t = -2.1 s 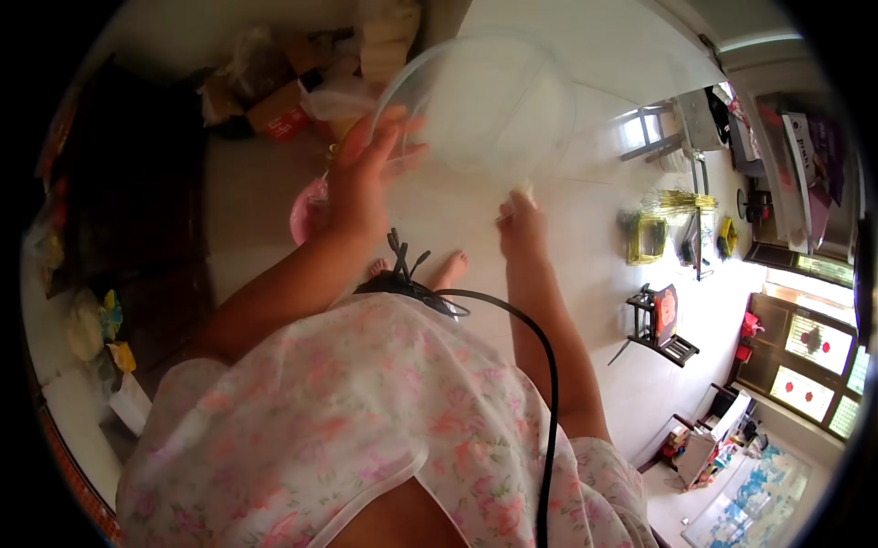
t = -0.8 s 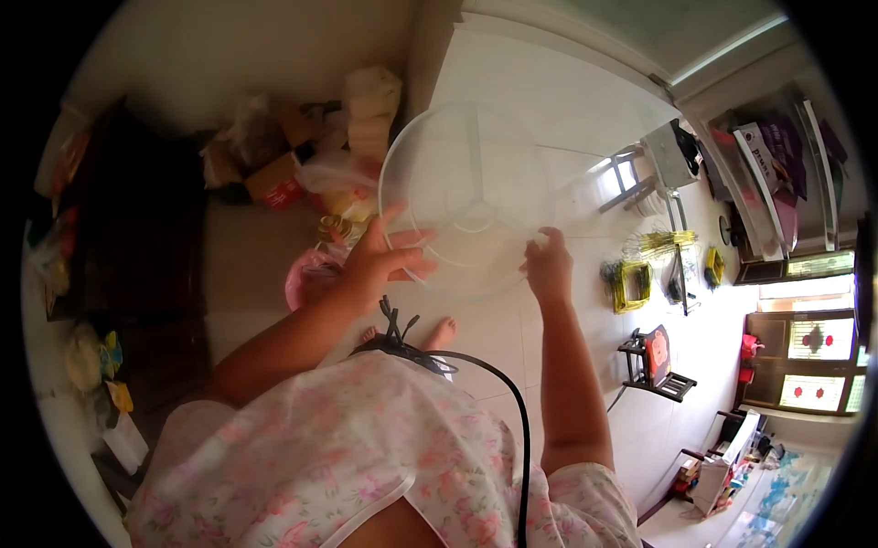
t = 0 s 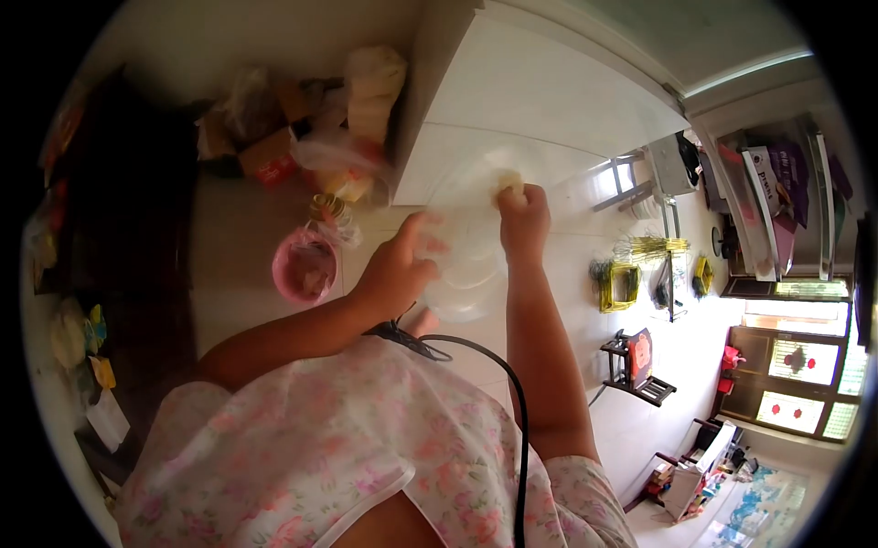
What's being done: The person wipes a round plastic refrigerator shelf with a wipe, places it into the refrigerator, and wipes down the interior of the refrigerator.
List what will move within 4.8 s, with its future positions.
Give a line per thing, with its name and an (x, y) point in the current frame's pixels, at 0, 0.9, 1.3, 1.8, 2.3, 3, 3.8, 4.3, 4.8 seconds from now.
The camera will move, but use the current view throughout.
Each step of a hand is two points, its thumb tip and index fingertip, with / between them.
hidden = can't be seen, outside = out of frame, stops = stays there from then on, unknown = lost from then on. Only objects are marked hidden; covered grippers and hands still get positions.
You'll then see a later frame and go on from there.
round clear plastic refrigerator shelf: (480, 236) (455, 245) (447, 250) (442, 243) (453, 243) (450, 242) (451, 245) (444, 228) (449, 210)
crumpled yellowish wipe: (509, 185) (498, 185) (497, 173) (410, 174) (412, 203) (474, 162) (520, 172) (465, 222) (423, 232)
left hand: (429, 262)/(433, 218) (401, 272)/(409, 231) (395, 262)/(410, 219) (385, 235)/(395, 205) (388, 256)/(401, 215) (380, 260)/(390, 217) (371, 263)/(390, 221) (361, 243)/(373, 205) (370, 211)/(381, 196)
right hand: (505, 186)/(515, 189) (500, 183)/(528, 171) (507, 162)/(507, 151) (461, 170)/(456, 153) (419, 187)/(414, 181) (477, 178)/(472, 172) (530, 185)/(525, 175) (475, 221)/(473, 214) (383, 228)/(374, 225)

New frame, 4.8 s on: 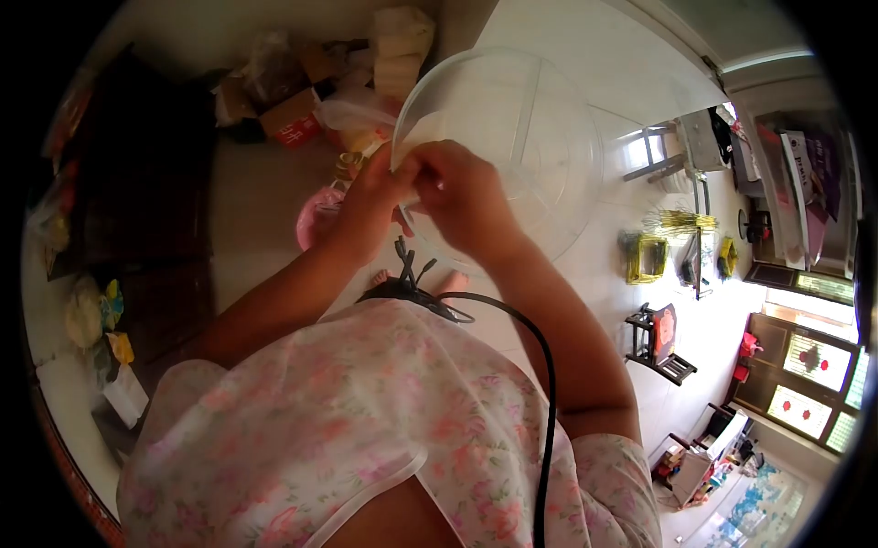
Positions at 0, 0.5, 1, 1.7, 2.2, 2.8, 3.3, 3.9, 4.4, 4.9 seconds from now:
round clear plastic refrigerator shelf: (497, 160) (493, 155) (522, 127) (611, 134) (651, 140) (660, 171) (648, 173) (646, 166) (494, 193) (178, 315)
crumpled yellowish wipe: (467, 183) (413, 195) (591, 178) (630, 119) (675, 160) (685, 154) (708, 150) (688, 131) (559, 152) (305, 257)
left hand: (412, 158)/(421, 145) (389, 145)/(401, 133) (429, 142)/(438, 125) (553, 132)/(541, 120) (590, 123)/(582, 113) (607, 158)/(595, 152) (593, 159)/(586, 153) (593, 158)/(584, 151) (423, 212)/(421, 207) (176, 370)/(176, 366)
right hand: (427, 176)/(416, 172) (426, 238)/(415, 229) (614, 188)/(615, 180) (644, 147)/(633, 124) (684, 176)/(679, 168) (702, 176)/(694, 157) (713, 160)/(725, 146) (692, 137)/(700, 124) (561, 156)/(558, 158) (309, 252)/(303, 264)

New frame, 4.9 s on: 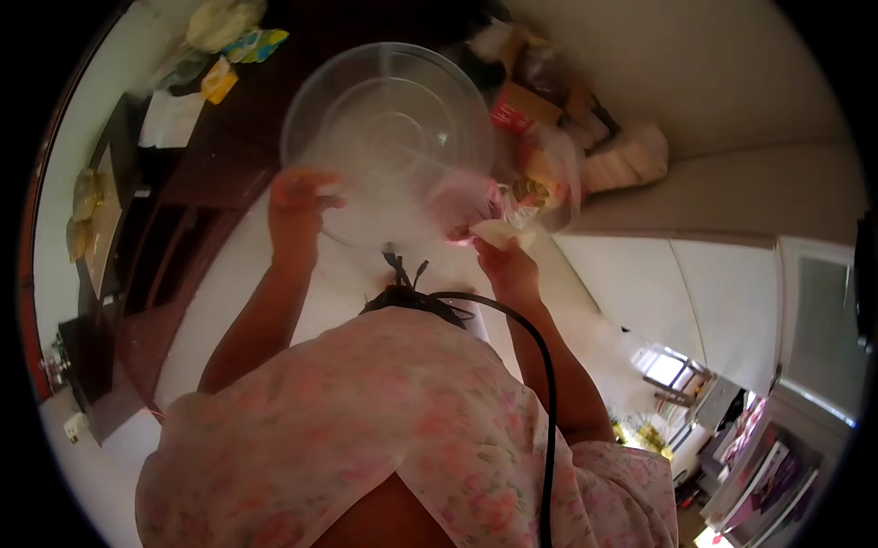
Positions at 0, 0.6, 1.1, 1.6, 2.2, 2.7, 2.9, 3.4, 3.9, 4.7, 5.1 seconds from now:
round clear plastic refrigerator shelf: (388, 145) (216, 162) (205, 182) (209, 241) (201, 229) (193, 140) (223, 118) (270, 155) (476, 308) (670, 399) (708, 394)
white wet wipe: hidden (216, 80) (216, 80) (230, 88) (184, 60) (192, 126) (211, 90) (294, 82) (576, 266) (677, 428) (751, 405)
left hand: (319, 176)/(317, 172) (188, 210)/(190, 214) (191, 221)/(194, 231) (210, 274)/(216, 278) (196, 264)/(203, 270) (179, 181)/(182, 187) (204, 170)/(203, 164) (222, 205)/(225, 184) (374, 312)/(385, 282) (627, 390)/(635, 369) (697, 369)/(694, 353)
right hand: (509, 235)/(490, 234) (376, 114)/(381, 118) (218, 82)/(219, 85) (222, 87)/(224, 84) (182, 41)/(181, 50) (210, 130)/(203, 120) (215, 106)/(216, 94) (313, 98)/(304, 74) (586, 239)/(599, 214) (680, 426)/(690, 412) (750, 400)/(760, 395)

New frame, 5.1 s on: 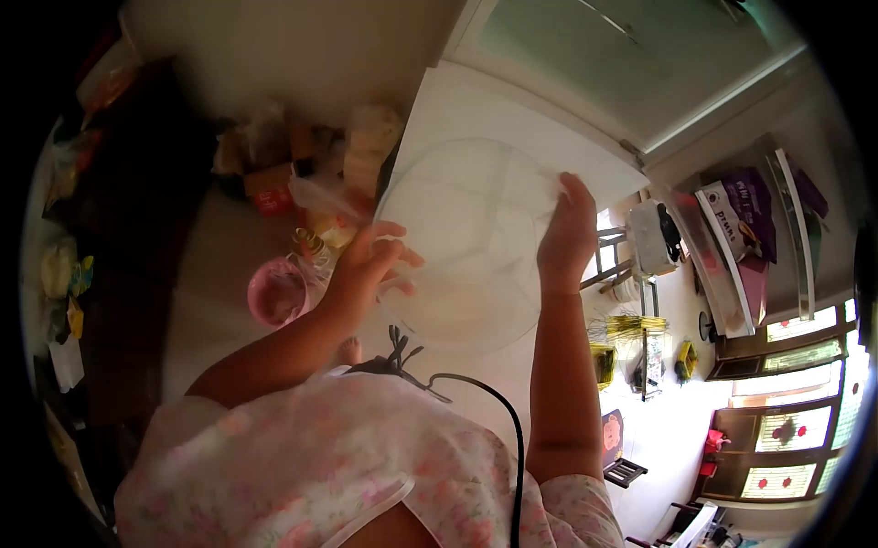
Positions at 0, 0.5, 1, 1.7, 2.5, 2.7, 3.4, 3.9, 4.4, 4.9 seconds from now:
round clear plastic refrigerator shelf: (471, 245) (507, 204) (569, 142) (476, 110) (479, 107) (484, 96) (439, 102) (437, 108) (417, 112) (354, 122)
white wet wipe: (558, 195) (538, 159) (519, 128) hidden hidden hidden (547, 43) (541, 62) (567, 66) (542, 18)
left hand: (396, 240)/(400, 230) (436, 170)/(440, 184) (506, 107)/(497, 110) (400, 95)/(400, 95) (395, 100)/(398, 103) (396, 86)/(399, 89) (362, 99)/(359, 101) (361, 103)/(366, 103) (328, 122)/(332, 120) (278, 150)/(283, 145)
right hand: (563, 194)/(567, 175) (461, 201)/(456, 169) (525, 168)/(517, 147) (570, 68)/(565, 68) (569, 80)/(571, 78) (576, 90)/(584, 96) (551, 48)/(539, 38) (544, 62)/(532, 63) (568, 64)/(557, 62) (542, 22)/(533, 14)

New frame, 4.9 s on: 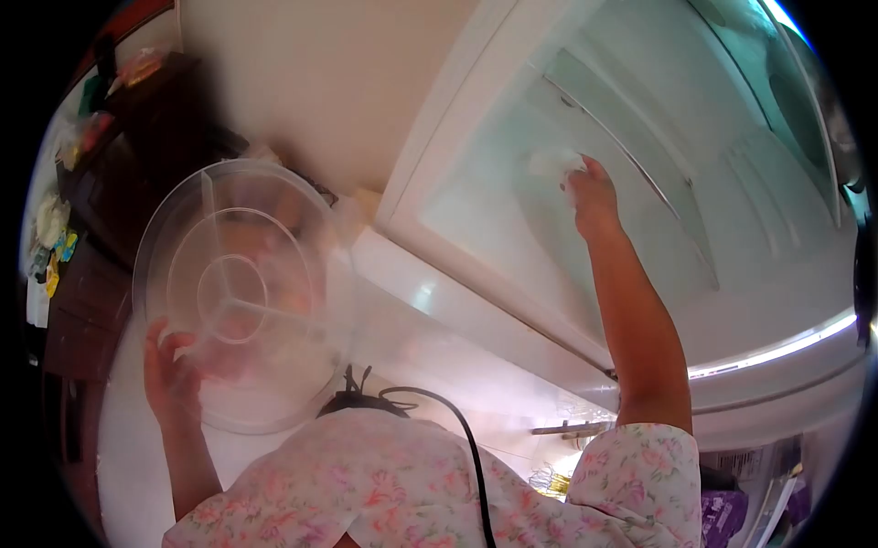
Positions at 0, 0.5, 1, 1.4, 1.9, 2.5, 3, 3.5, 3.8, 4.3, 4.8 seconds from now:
round clear plastic refrigerator shelf: (246, 296) (244, 289) (223, 281) (233, 291) (239, 281) (227, 309) (239, 304) (225, 310) (227, 294) stops
white wet wipe: (562, 166) (571, 165) (544, 150) (571, 161) (600, 173) (628, 186) (564, 131) (633, 202) (621, 231) (540, 225) (536, 219)
left hand: (146, 340)/(166, 315) (196, 353)/(169, 316) (148, 329)/(157, 311) (170, 336)/(169, 317) (162, 327)/(167, 308) (172, 366)/(163, 345) (180, 359)/(169, 337) (171, 366)/(151, 345) (176, 349)/(168, 329) (148, 337)/(158, 314) (149, 345)/(145, 316)
right hand: (562, 171)/(556, 151) (571, 156)/(586, 151) (545, 142)/(556, 139) (593, 216)/(612, 224) (611, 220)/(619, 218) (626, 187)/(629, 189) (548, 122)/(545, 114) (631, 208)/(630, 206) (616, 236)/(612, 233) (551, 229)/(540, 219) (538, 229)/(526, 221)

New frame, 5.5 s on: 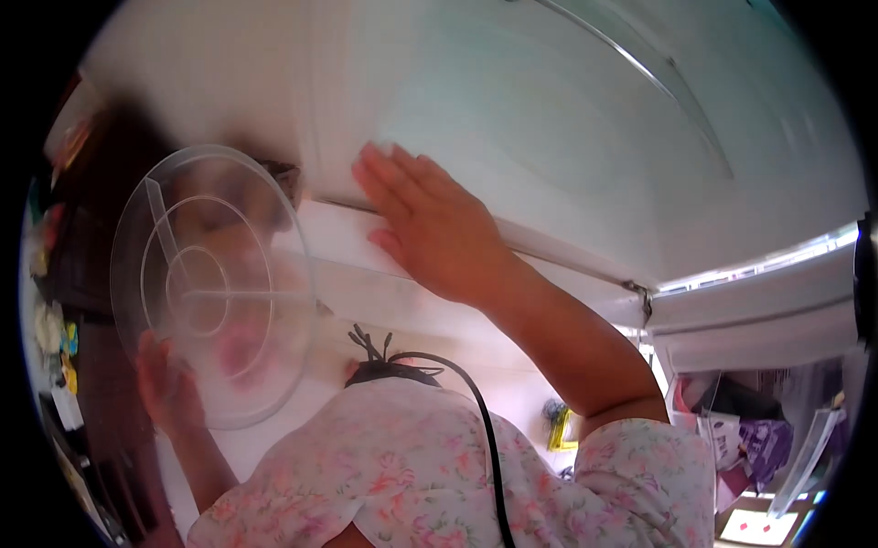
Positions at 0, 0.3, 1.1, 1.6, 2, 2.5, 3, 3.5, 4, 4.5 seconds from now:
round clear plastic refrigerator shelf: (213, 286) (218, 279) (538, 153) (514, 91) (525, 109) (517, 112) stops
white wet wipe: (376, 148) (533, 244) (581, 272) (581, 273) (580, 277) (601, 182) (608, 128) (619, 147) (605, 116) (607, 140)
left hand: (141, 359)/(151, 325) (135, 352)/(146, 320) (503, 102)/(471, 111) (468, 70)/(446, 75) (488, 113)/(476, 84) (387, 205)/(411, 167) (374, 208)/(395, 172) (375, 208)/(395, 174) (374, 196)/(393, 170) (346, 190)/(364, 158)
right hand: (379, 228)/(380, 164) (544, 281)/(541, 254) (573, 310)/(579, 285) (572, 310)/(579, 285) (576, 309)/(581, 288) (627, 184)/(628, 185) (613, 109)/(614, 109) (622, 143)/(623, 139) (606, 103)/(607, 100) (605, 122)/(605, 121)

